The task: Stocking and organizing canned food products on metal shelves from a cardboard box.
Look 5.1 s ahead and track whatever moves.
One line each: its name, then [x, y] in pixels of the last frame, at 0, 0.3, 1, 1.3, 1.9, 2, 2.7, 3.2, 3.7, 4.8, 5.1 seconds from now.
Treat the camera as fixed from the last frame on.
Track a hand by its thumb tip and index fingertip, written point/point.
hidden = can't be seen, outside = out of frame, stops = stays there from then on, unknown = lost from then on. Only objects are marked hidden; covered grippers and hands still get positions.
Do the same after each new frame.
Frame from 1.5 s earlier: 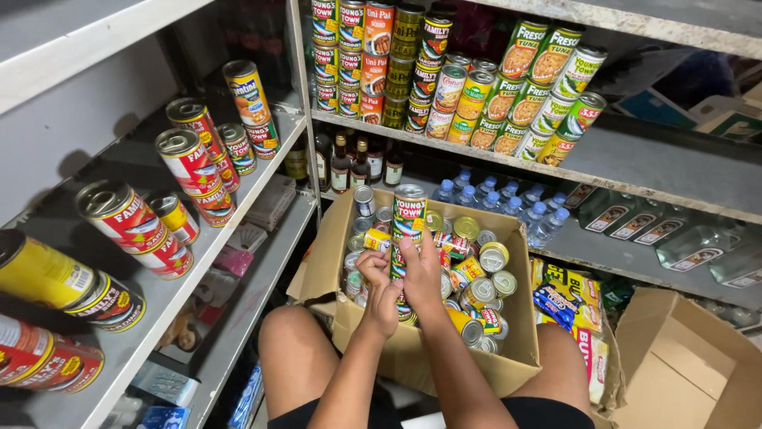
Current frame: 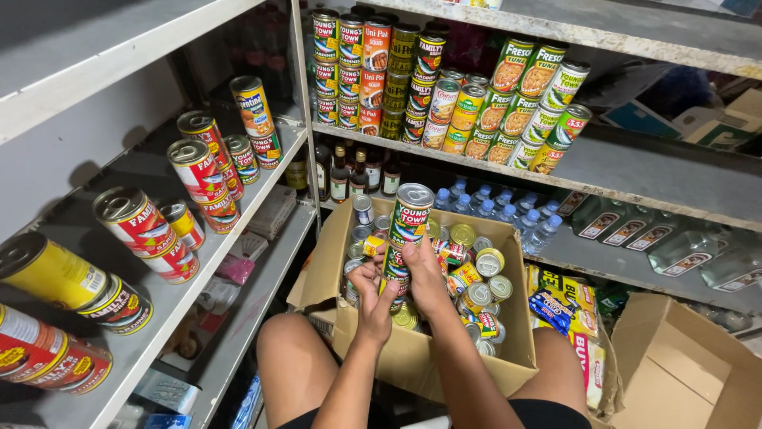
stack of green Young's Town sardine cans: [404, 248] [403, 248] [411, 240] [553, 186] [657, 144] [659, 139] [642, 150] hidden hidden hidden [673, 216]
blue can with red picture label: hidden hidden hidden hidden hidden hidden hidden outside outside [326, 330] [438, 326]
black and yellow Family's sardine can: hidden hidden hidden hidden hidden hidden hidden outside outside [389, 310] [498, 324]
left hand: [392, 283]/[375, 269] [391, 282]/[375, 270] [404, 280]/[389, 263] [525, 238]/[504, 214] [624, 174]/[616, 165] [624, 172]/[616, 162] [630, 199]/[614, 169] [453, 235]/[430, 195] unknown
right hand: [410, 243]/[398, 229] [409, 242]/[396, 229] [416, 239]/[404, 217] [556, 193]/[541, 167] [651, 142]/[647, 133] [650, 139]/[645, 132] [640, 152]/[648, 142] [462, 214]/[476, 180] outside [376, 344]/[380, 280] [507, 319]/[484, 311]

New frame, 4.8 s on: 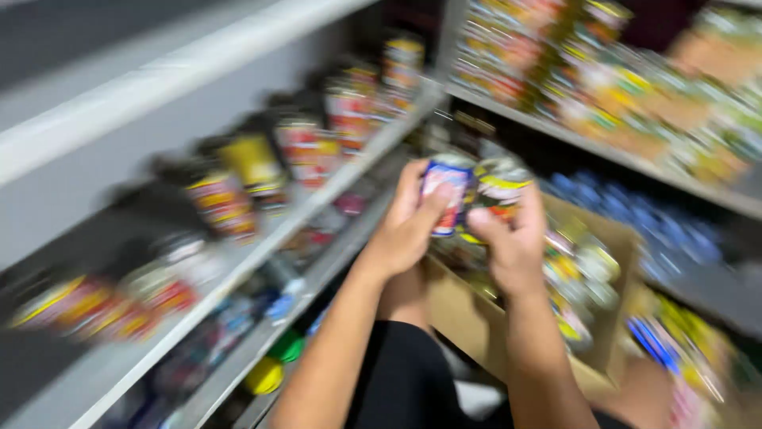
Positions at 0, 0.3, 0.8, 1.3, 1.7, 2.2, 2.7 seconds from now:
blue can with red picture label: [444, 197] [528, 264] [502, 266] [468, 250] [498, 244] [502, 244] [460, 236]
black and yellow Family's sardine can: [497, 198] [591, 275] [540, 284] [548, 280] [554, 276] [551, 273] [536, 271]
left hand: [447, 191]/[442, 166] [518, 258]/[526, 249] [509, 269]/[493, 241] [479, 261]/[466, 229] [499, 252]/[496, 227] [505, 250]/[496, 226] [454, 217]/[463, 211]
right hand: [480, 216]/[496, 174] [603, 271]/[580, 261] [553, 279]/[544, 272] [562, 274]/[552, 268] [568, 272]/[557, 268] [563, 270]/[554, 266] [531, 273]/[550, 256]

